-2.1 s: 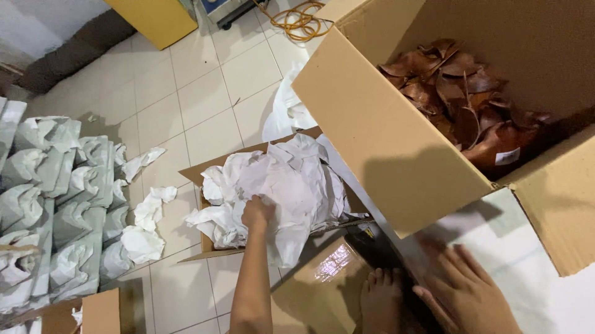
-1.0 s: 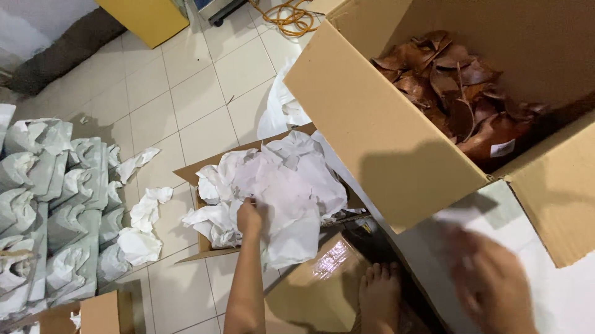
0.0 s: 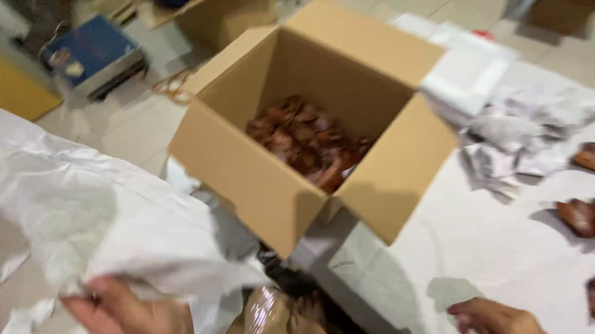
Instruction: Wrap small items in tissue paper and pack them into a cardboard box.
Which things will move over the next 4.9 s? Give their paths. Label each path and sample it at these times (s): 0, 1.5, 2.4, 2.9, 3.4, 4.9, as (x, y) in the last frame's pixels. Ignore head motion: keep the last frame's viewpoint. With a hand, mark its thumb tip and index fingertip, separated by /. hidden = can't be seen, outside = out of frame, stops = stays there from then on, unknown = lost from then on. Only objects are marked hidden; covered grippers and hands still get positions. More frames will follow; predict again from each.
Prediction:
white tissue paper sheet: (112, 223) (482, 300) (477, 289) (475, 292) (480, 291) (480, 291)
carved wooden manta ray: (589, 297) (589, 297) (589, 297) (589, 297) hidden (465, 277)
left hand: (116, 259)/(112, 253) (489, 292)/(498, 279) (459, 304)/(469, 228) (473, 294)/(493, 229) (466, 260)/(483, 227) (458, 295)/(470, 254)
right hand: (494, 311)/(491, 319) (462, 309)/(479, 249) outside/(497, 241) (478, 333)/(498, 240) outside/(588, 264) (476, 275)/(472, 263)

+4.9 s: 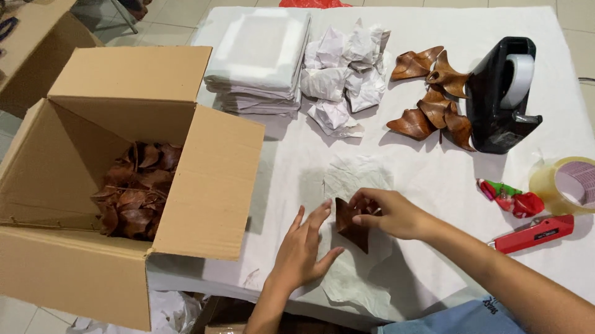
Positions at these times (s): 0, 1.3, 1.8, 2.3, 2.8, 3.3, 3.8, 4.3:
white tissue paper sheet: (359, 237) (359, 237) (359, 237) (355, 238) (354, 237) (348, 225) (345, 207) (348, 201)
thin wooden tail stick: (441, 137) (428, 146) (381, 194) hidden hidden hidden hidden hidden
left hand: (343, 248)/(331, 211) (343, 248)/(331, 211) (332, 317)/(330, 240) (325, 284)/(335, 265) (348, 305)/(344, 272) (358, 296)/(346, 276) (338, 249)/(341, 244) (345, 216)/(346, 212)
right hand: (353, 220)/(350, 210) (446, 165)/(445, 163) (381, 203)/(376, 196) (353, 227)/(351, 228) (353, 227)/(356, 226) (366, 236)/(361, 232) (361, 236)/(357, 231) (362, 220)/(374, 228)

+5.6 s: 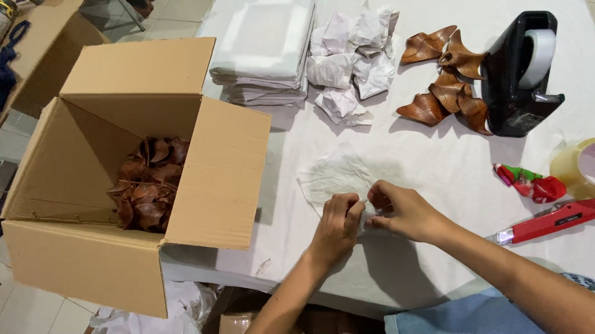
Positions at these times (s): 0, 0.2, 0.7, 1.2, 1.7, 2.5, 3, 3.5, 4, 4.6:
white tissue paper sheet: (349, 187) (351, 189) (354, 194) (352, 191) (355, 187) (362, 193) (364, 194) (364, 191) (360, 184) (360, 176)
left hand: (356, 208)/(364, 206) (358, 208)/(363, 206) (325, 195)/(321, 182) (334, 209)/(314, 178) (343, 216)/(338, 218) (363, 234)/(360, 212) (369, 234)/(363, 209) (369, 225)/(362, 199) (361, 208)/(356, 193) (353, 189)/(346, 179)
right hand: (369, 222)/(370, 204) (366, 222)/(369, 204) (368, 218)/(370, 200) (366, 218)/(362, 195) (362, 214)/(360, 204) (370, 213)/(369, 205) (385, 200)/(373, 202) (386, 226)/(369, 205) (385, 208)/(374, 203) (377, 191)/(373, 194)

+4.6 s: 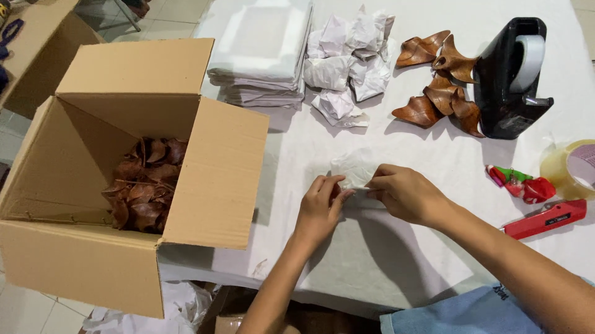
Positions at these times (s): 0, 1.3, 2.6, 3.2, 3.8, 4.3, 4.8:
white tissue paper sheet: (357, 176) (364, 200) (357, 194) (356, 195) (344, 204) (346, 212) (349, 211)
left hand: (351, 190)/(343, 180) (363, 218)/(365, 191) (354, 206)/(356, 203) (358, 208)/(358, 206) (347, 209)/(351, 209) (353, 216)/(356, 217) (349, 214)/(347, 211)
right hand: (374, 192)/(370, 195) (370, 195)/(373, 186) (352, 202)/(353, 178) (348, 195)/(356, 166) (343, 206)/(334, 187) (358, 209)/(342, 194) (358, 212)/(342, 194)

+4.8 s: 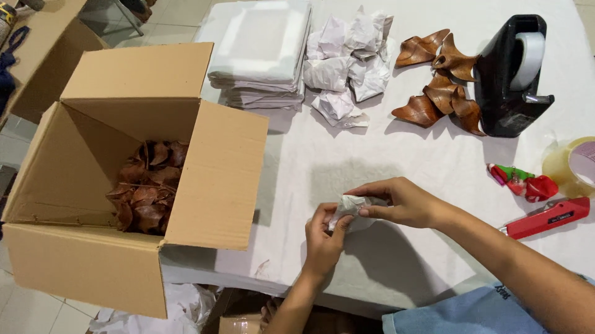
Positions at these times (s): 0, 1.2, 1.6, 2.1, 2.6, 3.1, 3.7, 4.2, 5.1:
piece of clear tape: hidden hidden hidden hidden hidden hidden (541, 96) (531, 99) (461, 122)
left hand: (352, 215)/(350, 212) (343, 213)/(339, 189) (353, 217)/(348, 197) (350, 219)/(341, 197) (357, 230)/(350, 212) (353, 226)/(346, 205) (344, 217)/(341, 200) stops
right hand: (360, 213)/(344, 196) (365, 196)/(357, 173) (356, 208)/(358, 196) (361, 197)/(362, 186) (364, 216)/(362, 210) (365, 210)/(364, 208) (557, 85)/(561, 78) (545, 97)/(565, 92) (466, 131)/(463, 132)

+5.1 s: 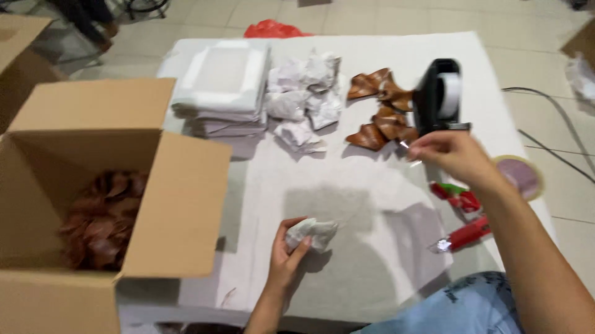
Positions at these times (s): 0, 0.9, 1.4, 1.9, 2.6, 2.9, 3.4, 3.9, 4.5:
white tissue paper sheet: (311, 234) (309, 237) (310, 241) (302, 237) (310, 243) (305, 236) (302, 224) (305, 229) (307, 233)
piece of clear tape: (405, 147) (318, 224) hidden hidden hidden hidden hidden hidden hidden
left hand: (310, 238)/(305, 222) (313, 242)/(309, 228) (313, 246)/(309, 230) (308, 241)/(300, 228) (312, 243)/(311, 232) (307, 241)/(304, 229) (298, 234)/(292, 212) (307, 242)/(293, 213) (301, 238)/(294, 209)
right hand: (410, 154)/(408, 156) (314, 223)/(330, 217) (310, 224)/(320, 223) (314, 233)/(308, 222) (318, 245)/(328, 241) (318, 239)/(321, 233) (331, 219)/(307, 217) (317, 225)/(319, 224) (323, 220)/(323, 223)

